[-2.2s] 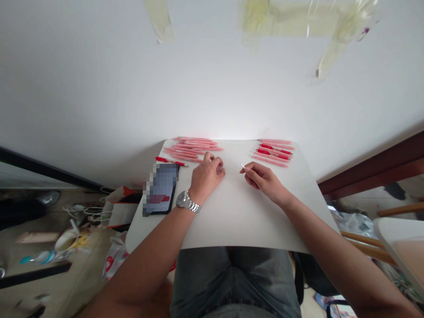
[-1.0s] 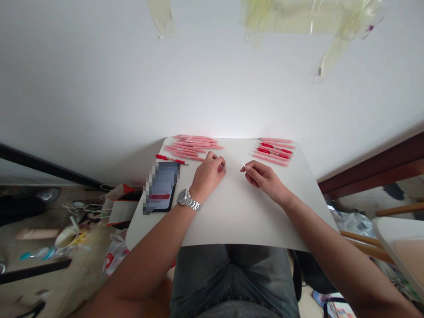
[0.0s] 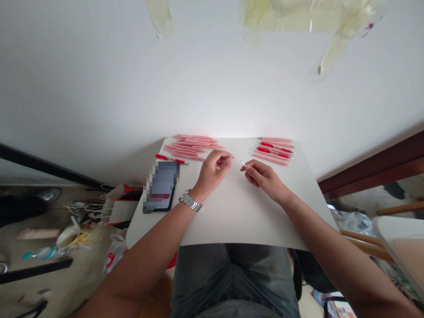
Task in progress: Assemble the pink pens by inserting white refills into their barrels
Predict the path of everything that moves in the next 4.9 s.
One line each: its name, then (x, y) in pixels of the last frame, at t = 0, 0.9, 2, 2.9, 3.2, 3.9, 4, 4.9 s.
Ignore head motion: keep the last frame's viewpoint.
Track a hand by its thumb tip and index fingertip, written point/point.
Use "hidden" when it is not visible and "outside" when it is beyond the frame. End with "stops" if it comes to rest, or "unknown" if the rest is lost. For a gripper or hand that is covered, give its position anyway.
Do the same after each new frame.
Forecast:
left hand: (231, 159)/(233, 159) (237, 168)/(239, 169) (234, 169)/(235, 173) (235, 169)/(237, 170) stops

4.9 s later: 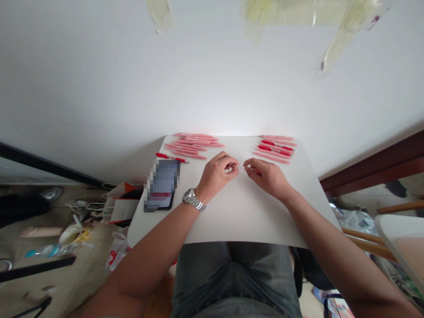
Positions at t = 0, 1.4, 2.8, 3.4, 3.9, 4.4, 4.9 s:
left hand: (234, 166)/(238, 167) (231, 160)/(233, 162) (227, 159)/(229, 162) (235, 165)/(237, 166) (234, 167)/(236, 169) (231, 166)/(234, 168) (228, 162)/(228, 167)

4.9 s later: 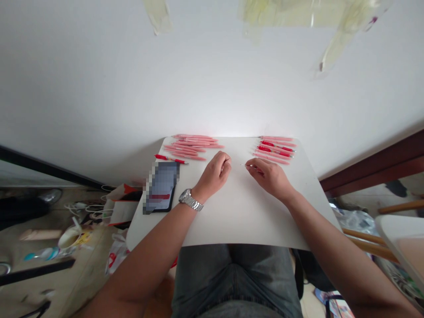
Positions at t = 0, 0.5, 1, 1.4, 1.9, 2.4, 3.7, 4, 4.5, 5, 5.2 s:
white pen refill: (250, 166) (249, 167) (248, 168) (247, 168) (243, 165) (244, 163) (232, 166) (231, 163) (224, 161) (212, 159) (210, 159)
left hand: (228, 163)/(227, 168) (226, 155)/(225, 164) (170, 137)/(160, 132) (222, 155)/(224, 155) (239, 167)/(236, 166) (226, 164)/(227, 163) (226, 159)/(223, 163) (231, 163)/(228, 165) (224, 159)/(222, 163) (210, 158)/(209, 159) (209, 158)/(209, 159)
right hand: (249, 168)/(246, 168) (248, 169)/(245, 169) (247, 170)/(245, 170) (246, 171)/(244, 170) (247, 169)/(244, 168) (246, 168)/(246, 168) (243, 173)/(243, 174) (242, 176)/(243, 178) (242, 175)/(244, 177) (244, 171)/(247, 174) (245, 171)/(248, 174)

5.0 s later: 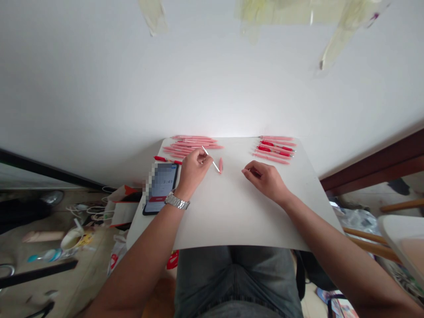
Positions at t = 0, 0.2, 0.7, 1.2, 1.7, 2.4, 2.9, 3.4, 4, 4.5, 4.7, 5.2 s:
white pen refill: (211, 160) (210, 160) (213, 164) (214, 167) (214, 170) hidden hidden hidden hidden hidden hidden hidden
translucent pink pen barrel: (251, 172) (251, 171) (254, 164) (254, 164) (254, 165) (251, 164) (242, 171) (239, 162) (242, 162) (242, 163) stops
left hand: (210, 159)/(209, 160) (209, 159)/(209, 160) (214, 164)/(211, 167) (222, 164)/(212, 171) (222, 163)/(213, 171) (225, 163)/(223, 167) (237, 171)/(239, 170) (228, 163)/(228, 162) (232, 167)/(231, 166) (233, 169)/(232, 168) (234, 171)/(233, 166) (232, 177)/(229, 164)
right hand: (244, 172)/(248, 175) (245, 171)/(248, 175) (255, 163)/(249, 163) (249, 165)/(251, 164) (249, 165)/(250, 164) (248, 167)/(248, 163) (242, 176)/(246, 170) (248, 163)/(253, 160) (255, 158)/(256, 159) (253, 158)/(257, 160) stops

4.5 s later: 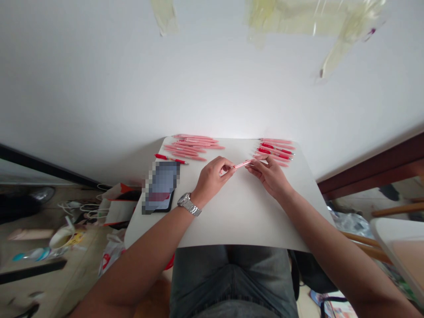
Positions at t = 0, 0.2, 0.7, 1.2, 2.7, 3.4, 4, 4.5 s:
left hand: (234, 169)/(233, 169) (235, 172)/(234, 167) (232, 178)/(230, 165) (231, 180)/(230, 167) (229, 201)/(226, 200) (233, 182)/(233, 182) (229, 162)/(230, 162) (231, 165)/(233, 159)

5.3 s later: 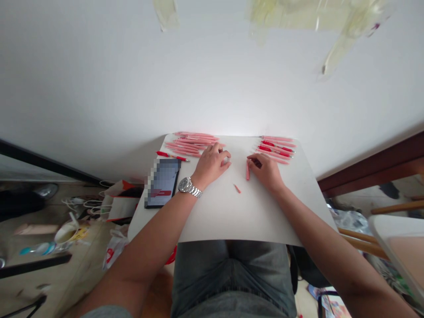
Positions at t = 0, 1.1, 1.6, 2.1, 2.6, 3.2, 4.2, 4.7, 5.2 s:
small pink pen plunger: (237, 188) (237, 188) (237, 189) (238, 173) (238, 168) (239, 166) stops
left hand: (228, 162)/(230, 159) (234, 178)/(237, 174) (237, 187)/(237, 186) (235, 173)/(235, 173) (234, 166)/(234, 166) (236, 164)/(236, 163) (238, 170)/(240, 163) (238, 169)/(239, 162) (235, 168)/(236, 161)
right hand: (249, 162)/(247, 160) (252, 159)/(251, 161) (252, 159)/(250, 162) (245, 166)/(244, 166) stops

